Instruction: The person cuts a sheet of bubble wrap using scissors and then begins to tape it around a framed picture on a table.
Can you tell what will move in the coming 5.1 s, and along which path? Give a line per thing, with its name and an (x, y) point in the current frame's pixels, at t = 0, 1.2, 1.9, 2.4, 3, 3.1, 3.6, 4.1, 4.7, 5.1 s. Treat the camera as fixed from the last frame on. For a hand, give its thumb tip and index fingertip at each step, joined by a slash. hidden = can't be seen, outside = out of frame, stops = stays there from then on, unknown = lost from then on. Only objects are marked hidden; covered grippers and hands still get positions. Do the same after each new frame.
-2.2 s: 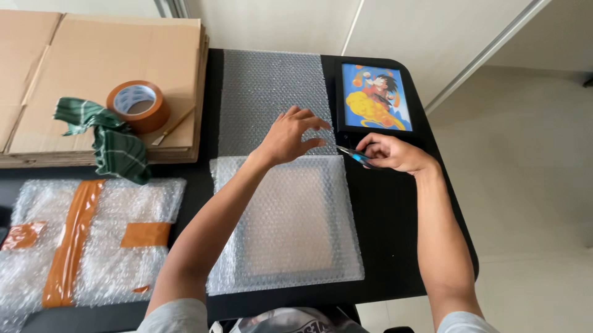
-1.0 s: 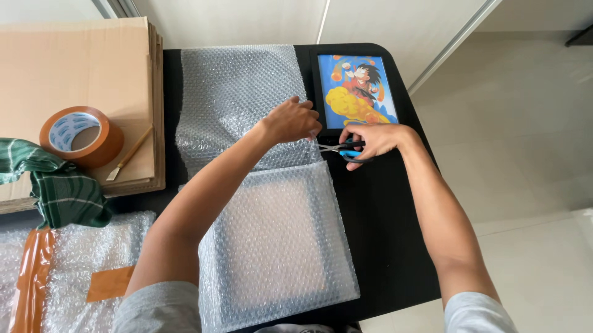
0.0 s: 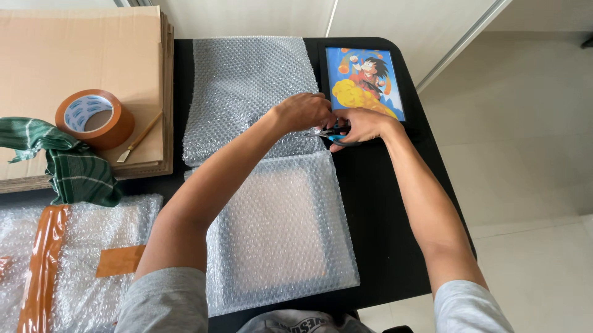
blue-handled scissors: (331, 134) (309, 136) (302, 135) (301, 129) (290, 128) (290, 128) (291, 132) (289, 132) (283, 132) (278, 130)
loose sheet of bubble wrap: (252, 94) (255, 92) (254, 89) (256, 88) (248, 85) stops
left hand: (320, 127)/(317, 128) (269, 137)/(267, 125) (243, 153)/(240, 130) (228, 137)/(189, 120) (219, 132)/(222, 129) (218, 130)/(223, 128) (230, 118)/(230, 119) (224, 120)/(223, 118) stops
right hand: (329, 151)/(331, 129) (312, 155)/(319, 135) (309, 151)/(307, 134) (301, 143)/(307, 127) (290, 140)/(292, 129) (290, 141)/(291, 129) (289, 142)/(286, 130) (292, 148)/(289, 132) (283, 146)/(280, 131) (278, 144)/(276, 128)

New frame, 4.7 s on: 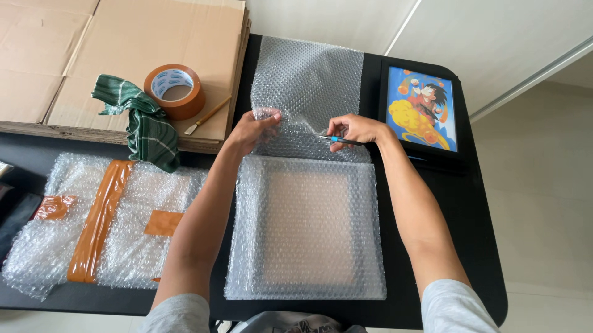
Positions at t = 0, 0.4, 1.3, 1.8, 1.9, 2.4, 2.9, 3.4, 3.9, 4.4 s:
blue-handled scissors: (333, 139) (329, 136) (315, 135) (310, 135) (313, 135) (304, 135) (308, 138) (324, 133) (325, 143) (325, 141)
left hand: (280, 117)/(279, 116) (281, 117)/(279, 115) (261, 129)/(253, 116) (260, 138)/(246, 125) (259, 137)/(246, 123) (258, 139)/(246, 121) (256, 139)/(245, 121) (252, 138)/(246, 123) (270, 142)/(255, 130) (274, 144)/(264, 133)
right hand: (331, 152)/(330, 137) (327, 149)/(326, 134) (314, 151)/(314, 133) (307, 149)/(306, 133) (311, 152)/(311, 134) (301, 148)/(301, 133) (308, 153)/(309, 136) (321, 147)/(325, 133) (321, 155)/(326, 148) (321, 155)/(327, 147)

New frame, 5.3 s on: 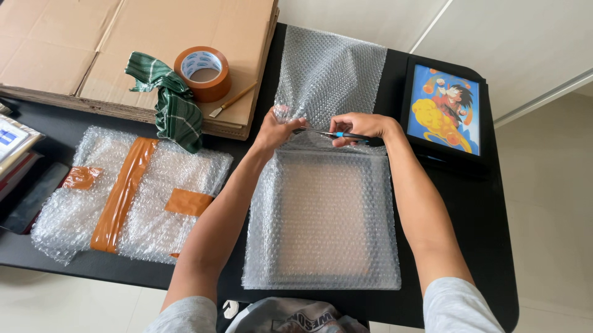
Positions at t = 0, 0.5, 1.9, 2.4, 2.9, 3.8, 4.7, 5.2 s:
blue-handled scissors: (337, 134) (335, 139) (316, 130) (303, 124) (299, 123) (408, 160) (426, 232) (426, 232)
loose sheet of bubble wrap: (331, 81) (329, 81) (323, 81) (325, 79) (324, 78) (322, 83) (327, 96) (327, 96)
left hand: (307, 120)/(291, 114) (303, 118)/(293, 113) (294, 95)/(280, 86) (300, 97)/(288, 90) (297, 93)/(285, 87) (290, 81)/(260, 56) (285, 137)/(278, 121) (288, 144)/(284, 130)
right hand: (331, 148)/(335, 138) (333, 155)/(332, 137) (305, 148)/(317, 126) (293, 145)/(306, 119) (287, 143)/(307, 115) (392, 167)/(430, 175) (245, 112)/(244, 93) (208, 79)/(215, 73)

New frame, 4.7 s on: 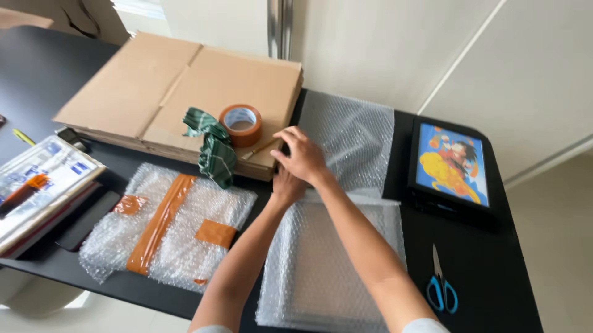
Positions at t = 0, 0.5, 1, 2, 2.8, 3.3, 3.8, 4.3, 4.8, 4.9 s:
roll of brown packing tape: (240, 125) (247, 119) (343, 138) (344, 148) stops
bubble-wrapped picture frame, untaped: (334, 265) (334, 265) (334, 265) (328, 258) (329, 280) (325, 287) (326, 283) stops
left hand: (304, 178)/(299, 164) (307, 185)/(303, 173) (312, 177)/(310, 174) (289, 259)/(278, 240) (304, 201)/(299, 187) (336, 194)/(325, 192) (340, 186)/(325, 184) stops
right hand: (273, 154)/(273, 139) (245, 128)/(250, 123) (335, 149)/(341, 143) (367, 283)/(392, 256) (380, 220)/(382, 207) (327, 216)/(338, 224) (316, 213)/(347, 226) (317, 207)/(335, 221) (321, 207)/(333, 207) (322, 207)/(337, 213)

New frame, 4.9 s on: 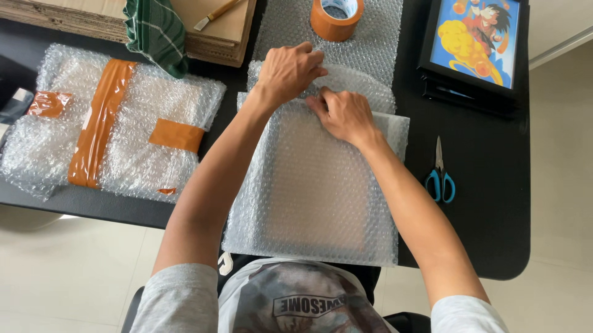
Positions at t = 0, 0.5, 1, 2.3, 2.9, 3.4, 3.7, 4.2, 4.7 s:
left hand: (330, 70)/(311, 67) (326, 80)/(309, 76) (300, 103)/(296, 96) (304, 132)/(303, 129) (310, 130)/(313, 118) (307, 126)/(309, 118) (295, 108)/(289, 107) (239, 70)/(237, 69) (251, 56)/(247, 49)
right hand: (309, 100)/(327, 108) (335, 86)/(346, 57) (350, 111)/(356, 107) (356, 134)/(356, 134) (351, 133)/(356, 132) (338, 114)/(338, 113) (273, 74)/(271, 60) (269, 84)/(270, 75) (268, 82)/(267, 73)

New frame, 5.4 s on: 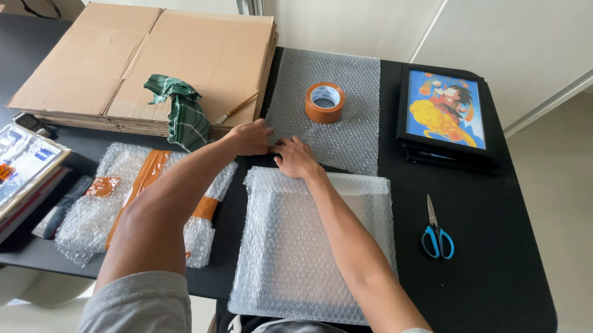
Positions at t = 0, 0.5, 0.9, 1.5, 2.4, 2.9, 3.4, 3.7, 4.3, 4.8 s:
roll of brown packing tape: (324, 103) (324, 103) (324, 103) (324, 103) (324, 103) (325, 103) (393, 145) (424, 177) (425, 184) (425, 184)
left hand: (257, 148)/(255, 148) (254, 139)/(257, 138) (254, 138)/(254, 136) (252, 137)/(251, 137) (275, 156)/(274, 146) (294, 197)/(294, 182) (290, 185)/(292, 182) (289, 184)/(288, 185) (297, 146)/(295, 149) (299, 141)/(296, 144)
right hand: (273, 157)/(270, 152) (275, 157)/(270, 152) (274, 158)/(270, 153) (276, 159)/(271, 153) (323, 149)/(317, 140) (328, 116)/(325, 111) (400, 169)/(395, 159) (425, 198)/(421, 187) (308, 188)/(315, 175) (308, 180)/(316, 177)

